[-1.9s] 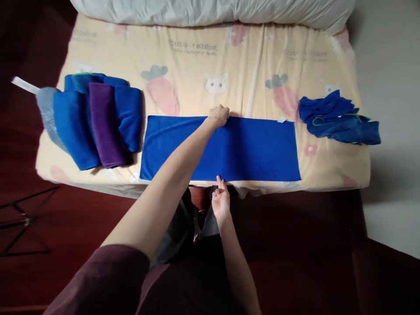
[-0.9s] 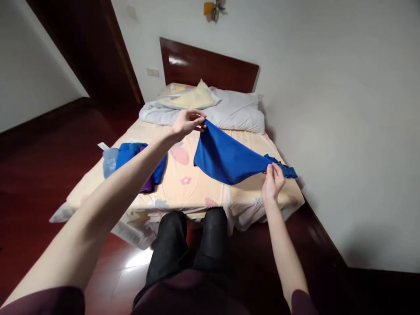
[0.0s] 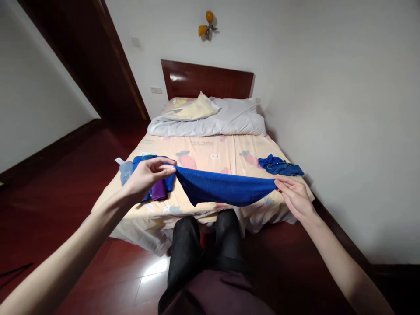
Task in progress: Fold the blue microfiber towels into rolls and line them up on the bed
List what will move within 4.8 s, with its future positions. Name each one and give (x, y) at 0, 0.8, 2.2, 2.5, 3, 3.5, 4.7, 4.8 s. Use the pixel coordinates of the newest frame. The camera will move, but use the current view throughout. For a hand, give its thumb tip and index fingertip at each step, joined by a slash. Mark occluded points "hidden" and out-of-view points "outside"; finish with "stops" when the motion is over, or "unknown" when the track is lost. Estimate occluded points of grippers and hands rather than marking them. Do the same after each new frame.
blue microfiber towel: (223, 188) (212, 151) (209, 184) (209, 186) (208, 188) (208, 188) (209, 191) (209, 192)
left hand: (178, 170)/(175, 164) (188, 141)/(183, 137) (190, 198)/(184, 198) (188, 203)/(184, 201) (187, 207)/(183, 205) (193, 185)/(188, 184) (194, 169)/(194, 169) (193, 171)/(193, 169)
right hand: (274, 182)/(274, 178) (240, 149)/(242, 146) (229, 199)/(233, 199) (230, 201)/(234, 202) (230, 201)/(235, 201) (224, 183)/(229, 184) (223, 169)/(224, 168) (222, 170)/(224, 168)

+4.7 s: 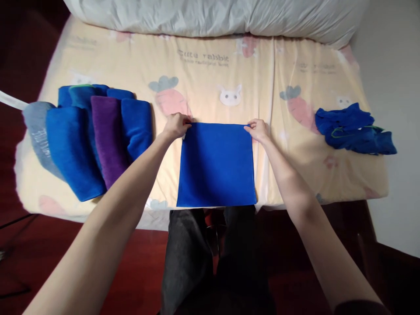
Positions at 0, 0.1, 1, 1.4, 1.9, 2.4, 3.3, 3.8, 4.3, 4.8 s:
blue microfiber towel: (217, 164) (217, 165) (216, 156) (217, 157) (217, 157) (217, 159) (217, 169) (216, 169) stops
left hand: (190, 126)/(190, 124) (189, 129)/(189, 125) (203, 160)/(199, 144) (196, 196)/(190, 178) (188, 242)/(189, 228) (183, 205)/(181, 197) (179, 211)/(182, 205) (179, 209)/(180, 203) (181, 203)/(179, 197) (177, 196)/(177, 195)
right hand: (244, 128)/(247, 126) (243, 131)/(247, 127) (234, 154)/(238, 139) (237, 189)/(244, 173) (246, 246)/(242, 237) (255, 206)/(256, 197) (255, 207)/(258, 210) (247, 215)/(251, 205) (252, 196)/(254, 193) (251, 194)/(254, 196)

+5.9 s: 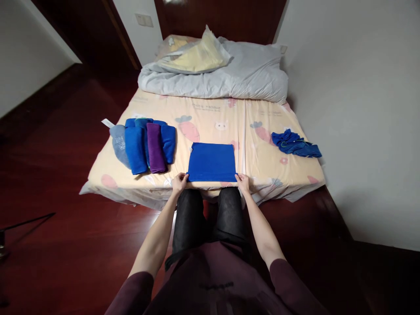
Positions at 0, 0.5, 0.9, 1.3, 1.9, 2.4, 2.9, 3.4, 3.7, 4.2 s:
left hand: (188, 175)/(187, 177) (188, 174)/(187, 176) (191, 178)/(195, 176) (195, 181)/(194, 174) (189, 175)/(192, 172) (189, 173)/(190, 170) (186, 170)/(186, 171) stops

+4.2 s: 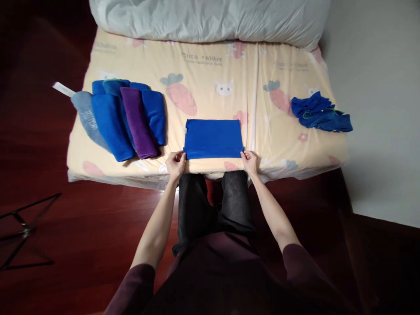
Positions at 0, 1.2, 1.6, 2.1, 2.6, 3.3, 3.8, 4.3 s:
right hand: (241, 152)/(242, 155) (241, 156)/(239, 146) (244, 156)/(239, 146) (243, 153)/(240, 149) (243, 150)/(241, 151) (242, 150)/(242, 153) (241, 151)/(243, 153) (241, 153)/(236, 149)

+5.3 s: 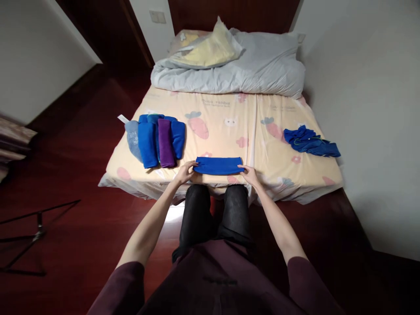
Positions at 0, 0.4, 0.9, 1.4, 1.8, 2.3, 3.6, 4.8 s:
blue microfiber towel: (219, 166) (218, 167) (218, 168) (215, 167) (213, 168) (218, 158) (183, 138) (178, 140)
left hand: (194, 171)/(199, 167) (196, 165)/(195, 163) (199, 162)/(195, 163) (197, 166)/(196, 169) unknown

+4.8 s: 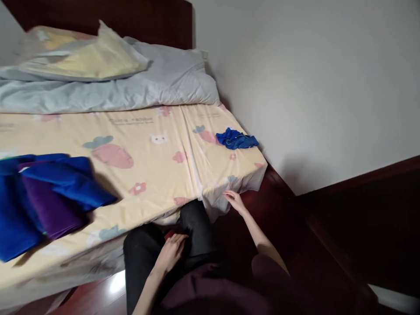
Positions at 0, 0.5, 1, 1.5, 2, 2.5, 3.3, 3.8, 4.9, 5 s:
blue microfiber towel: (228, 136) (228, 136) (225, 134) (195, 189) (185, 213) (180, 216) (176, 215) (151, 244) (156, 234) (167, 221)
left hand: (184, 243)/(190, 240) (188, 245)/(190, 245) (189, 238)/(190, 242) (176, 245)/(178, 232) (142, 307)/(153, 279) (127, 314)/(136, 287) outside/(152, 306) outside outside outside
right hand: (224, 196)/(223, 193) (227, 152)/(227, 147) (220, 139)/(218, 134) (180, 246)/(173, 248) (181, 265)/(176, 267) outside/(154, 313) (148, 309)/(154, 303) (186, 222)/(178, 225) (244, 186)/(248, 186) (250, 182)/(252, 181)

